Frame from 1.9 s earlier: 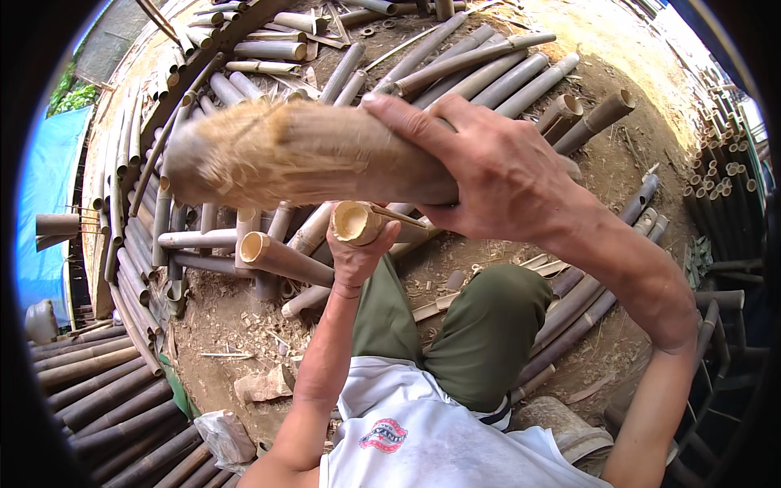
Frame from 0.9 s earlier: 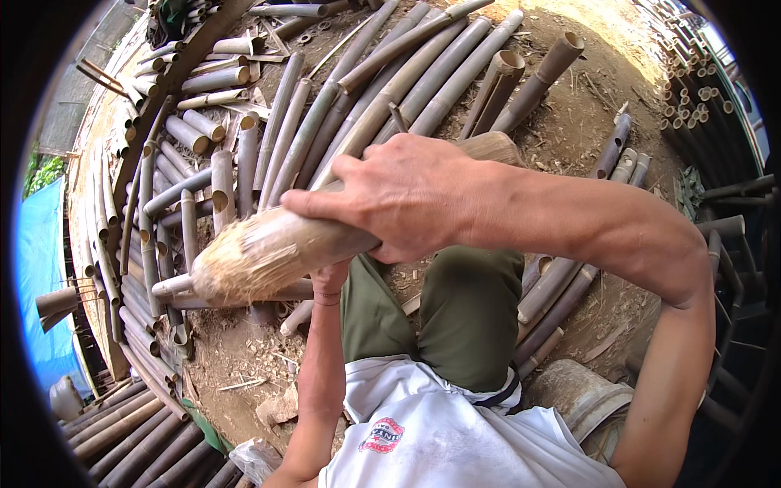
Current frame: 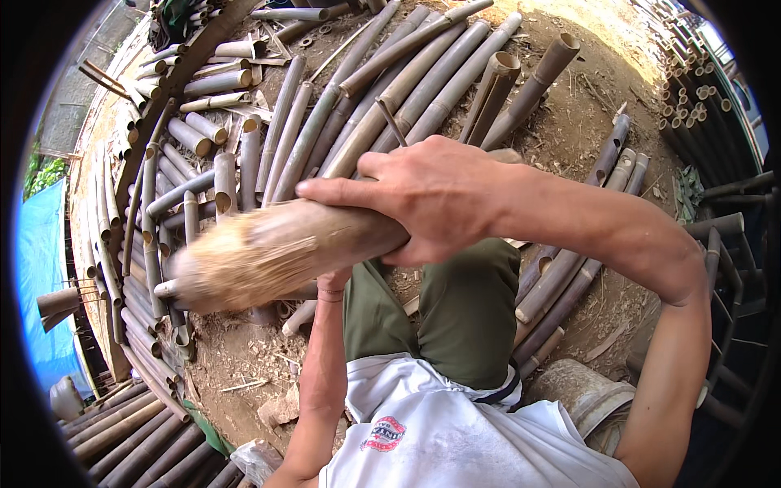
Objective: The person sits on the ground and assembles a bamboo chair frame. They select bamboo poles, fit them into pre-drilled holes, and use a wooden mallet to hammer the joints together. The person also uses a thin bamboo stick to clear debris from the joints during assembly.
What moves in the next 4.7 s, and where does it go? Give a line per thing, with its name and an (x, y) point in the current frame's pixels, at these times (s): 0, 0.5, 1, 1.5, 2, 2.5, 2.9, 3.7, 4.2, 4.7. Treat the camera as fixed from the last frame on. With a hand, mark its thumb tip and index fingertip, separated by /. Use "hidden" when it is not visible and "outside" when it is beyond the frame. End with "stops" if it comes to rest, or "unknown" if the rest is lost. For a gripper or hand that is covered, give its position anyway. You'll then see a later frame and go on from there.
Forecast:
wooden mallet with frayed head: (342, 232) (382, 221) (468, 165) (482, 201) stops
long dark bamboo pole with drilled holes: (602, 167) (602, 167) (602, 167) (574, 216) (575, 217) (571, 213) (558, 237) (520, 160) (355, 113) (320, 99)
bamboo chair frame with protruding rungs: hidden (304, 311) (410, 206) (427, 197) (408, 237) stops
short split bamboo piece: hidden hidden (564, 254) (564, 254) (565, 263) (550, 261) (555, 264) (627, 287) stops
right hand: (394, 250)/(307, 194) (434, 237)/(370, 186) (479, 229)/(501, 178) (513, 257)/(546, 253) (514, 278)/(546, 277) (516, 268)/(535, 272) (514, 268)/(541, 278) (549, 125)/(518, 132) (475, 135)/(485, 86) (492, 107)/(487, 70)

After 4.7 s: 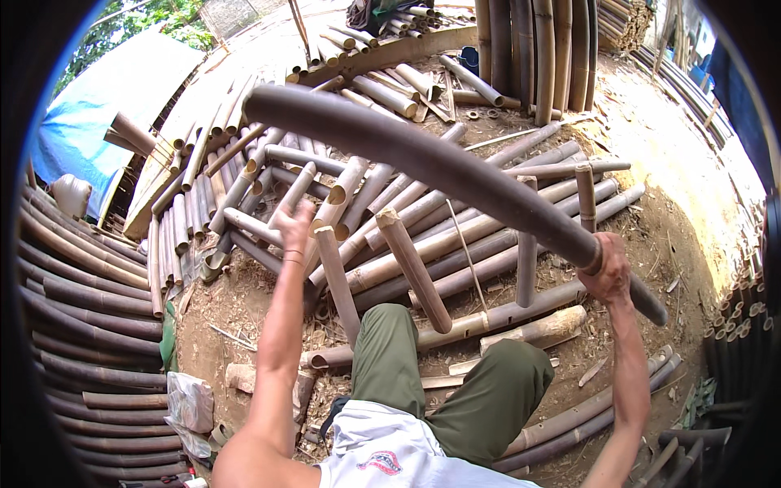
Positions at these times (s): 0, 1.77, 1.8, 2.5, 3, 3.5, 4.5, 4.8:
long dark bamboo pole with drilled holes: (470, 181) (408, 256) (412, 254) (354, 246) (346, 245) (348, 234) (364, 267) (354, 272)
bamboo chair frame with protruding rungs: (464, 327) (464, 327) (464, 327) (464, 327) (464, 327) (443, 327) (428, 341) (428, 341)
left hand: (309, 203)/(288, 204) (324, 344)/(291, 314) (319, 346)/(284, 308) (283, 317)/(267, 270) (280, 310)/(262, 267) (275, 320)/(261, 268) (273, 337)/(259, 287) (278, 329)/(263, 285)
right hand: (583, 261)/(595, 231) (516, 214)/(487, 193) (519, 211)/(491, 189) (459, 206)/(431, 181) (454, 198)/(429, 173) (378, 276)/(403, 239) (405, 286)/(376, 248) (440, 247)/(408, 221)

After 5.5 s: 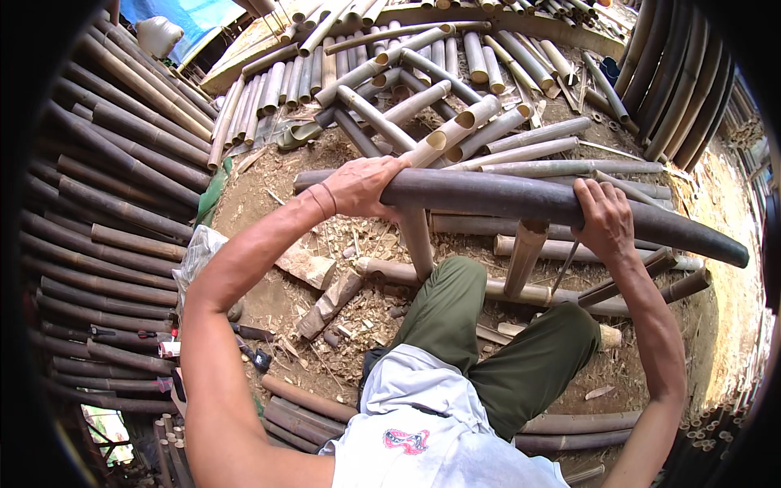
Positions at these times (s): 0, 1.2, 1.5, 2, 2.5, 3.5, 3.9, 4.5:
long dark bamboo pole with drilled holes: (525, 199) (574, 193) (571, 189) (577, 201) (609, 202) (613, 203) (620, 207) (619, 199)
thin bamboo stick: (565, 268) (565, 268) (565, 268) (565, 268) (565, 268) (574, 250) (589, 232) (597, 224)
left hand: (398, 219)/(409, 164) (516, 224)/(533, 165) (513, 219)/(526, 161) (522, 224)/(513, 176) (566, 223)/(557, 174) (603, 227)/(600, 197) (618, 222)/(613, 199) (621, 217)/(614, 196)
right hand: (582, 222)/(578, 182) (569, 220)/(552, 212) (549, 213)/(536, 211) (552, 262)/(544, 244) (600, 471)/outside (587, 212)/(588, 217) (578, 217)/(588, 214) (583, 206)/(584, 209)

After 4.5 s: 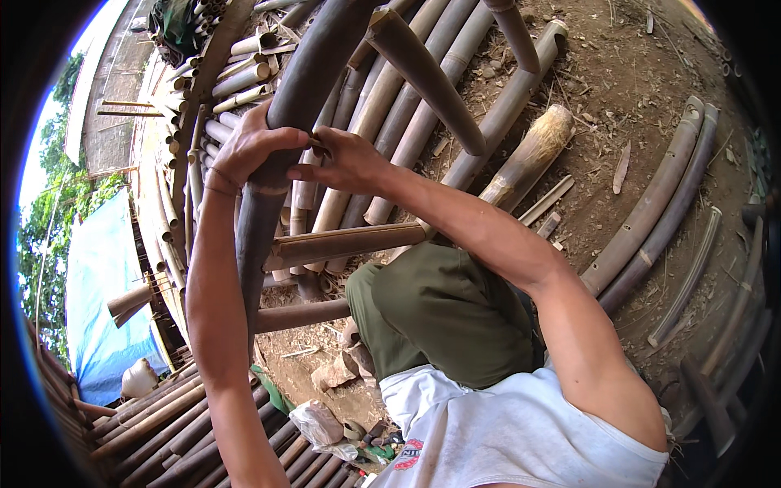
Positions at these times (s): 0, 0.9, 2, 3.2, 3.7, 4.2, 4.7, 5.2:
wooden mallet with frayed head: (525, 161) (525, 161) (525, 161) (525, 161) (525, 161) (525, 161) (532, 171) (577, 174)
long dark bamboo pole with drilled holes: (290, 122) (305, 103) (369, 67) (451, 6) (409, 33) (424, 28) (425, 15) (391, 38)
bamboo chair frame with protruding rungs: (433, 213) (433, 213) (459, 204) (483, 179) (463, 191) stops
thin bamboo stick: (327, 152) (405, 182) stops
left hand: (301, 137)/(300, 114) (313, 138)/(304, 118) (436, 37)/(408, 37) (463, 47)/(435, 34) (434, 7)/(415, 33) (451, 11)/(430, 26) (436, 14)/(414, 30) (439, 14)/(411, 33)
right hand: (291, 182)/(318, 154) (381, 79)/(412, 40) (420, 93)/(442, 55) outside (539, 181)/(535, 165) (526, 173)/(551, 178) (498, 179)/(533, 186) (559, 179)/(545, 182)

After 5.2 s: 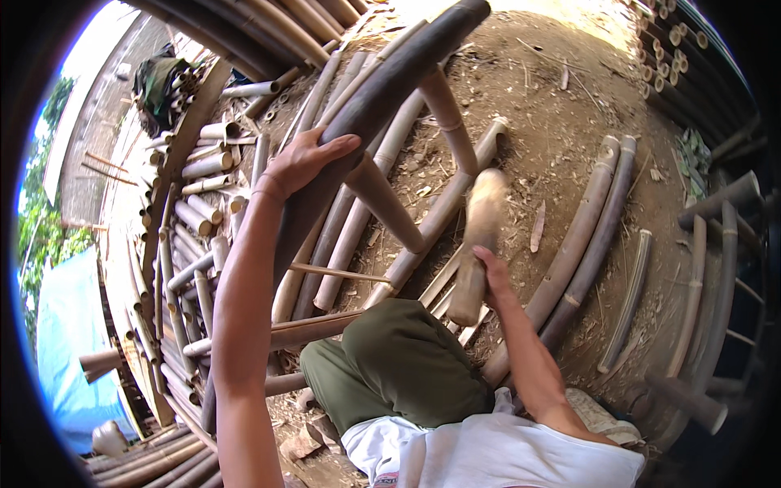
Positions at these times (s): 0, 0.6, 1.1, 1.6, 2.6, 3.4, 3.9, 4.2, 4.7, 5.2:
wooden mallet with frayed head: (477, 248) (398, 98) (384, 128) (368, 233) (371, 73) (364, 120) (206, 292) (195, 341) (207, 314) (198, 328)
long dark bamboo pole with drilled holes: (323, 159) (319, 206) (304, 196) (297, 189) (288, 211) (295, 270) (271, 293) (254, 310) (251, 316) (264, 308)
bamboo chair frame with protruding rungs: (397, 271) (397, 271) (397, 271) (397, 271) (403, 268) (388, 291) stops
thin bamboo stick: (339, 272) (339, 272) (339, 272) (339, 272) (339, 272) (347, 278) (324, 286) (305, 298) (299, 299) (313, 290)
left hand: (355, 140)/(340, 150) (378, 144)/(358, 144) (346, 196)/(316, 170) (315, 200)/(293, 180) (348, 178)/(304, 173) (240, 409)/(222, 379) (238, 398)/(231, 371) (241, 394)/(234, 370) (247, 390)/(236, 370) (247, 396)/(231, 365)
right hand: (475, 252)/(466, 255) (375, 111)/(373, 45) (404, 162)/(437, 98) (427, 283)/(449, 232) (371, 86)/(366, 33) (398, 132)/(386, 53) (283, 274)/(270, 178) (277, 313)/(257, 232) (260, 290)/(246, 205) (285, 295)/(252, 219)

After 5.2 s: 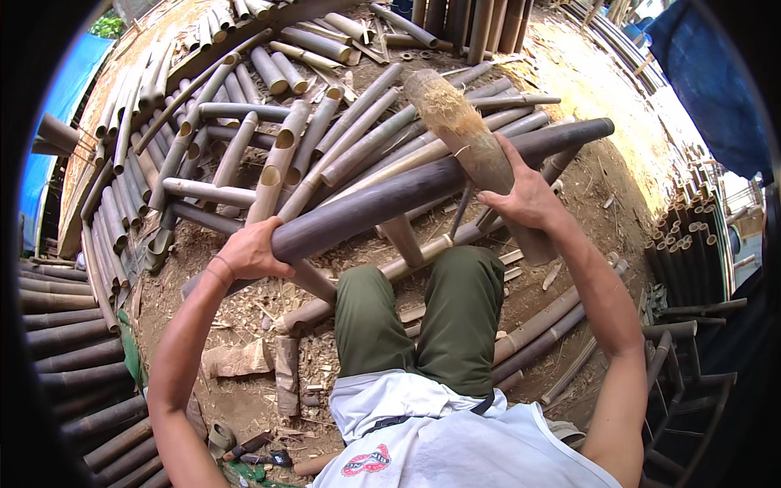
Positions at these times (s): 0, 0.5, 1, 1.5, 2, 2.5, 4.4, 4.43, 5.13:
wooden mallet with frayed head: (483, 161) (605, 163) (604, 160) (608, 98) (571, 127) (588, 146) (625, 200) (630, 188) (502, 149)
long dark bamboo pole with drilled holes: (403, 193) (443, 173) (457, 164) (457, 154) (450, 161) (438, 192) (460, 291) (459, 293) (463, 323)
bamboo chair frame with protruding rungs: (430, 251) (449, 246) (459, 232) (464, 229) (452, 231) (430, 240) (427, 248) (426, 247) (417, 253)
thin bamboo stick: (461, 210) (501, 213) (499, 202) (495, 193) (488, 192) hidden (480, 237) (479, 238) (474, 254)
left hand: (289, 272)/(282, 226) (392, 220)/(374, 185) (437, 201)/(416, 163) (446, 181)/(424, 159) (447, 186)/(423, 168) (365, 243)/(347, 207) (397, 327)/(393, 289) (396, 332)/(391, 293) (359, 374)/(352, 349)
right hand: (484, 197)/(500, 133) (601, 178)/(617, 143) (604, 176)/(616, 141) (600, 118)/(623, 90) (574, 145)/(579, 108) (591, 170)/(599, 128) (636, 219)/(622, 205) (634, 204)/(617, 191) (502, 186)/(492, 175)

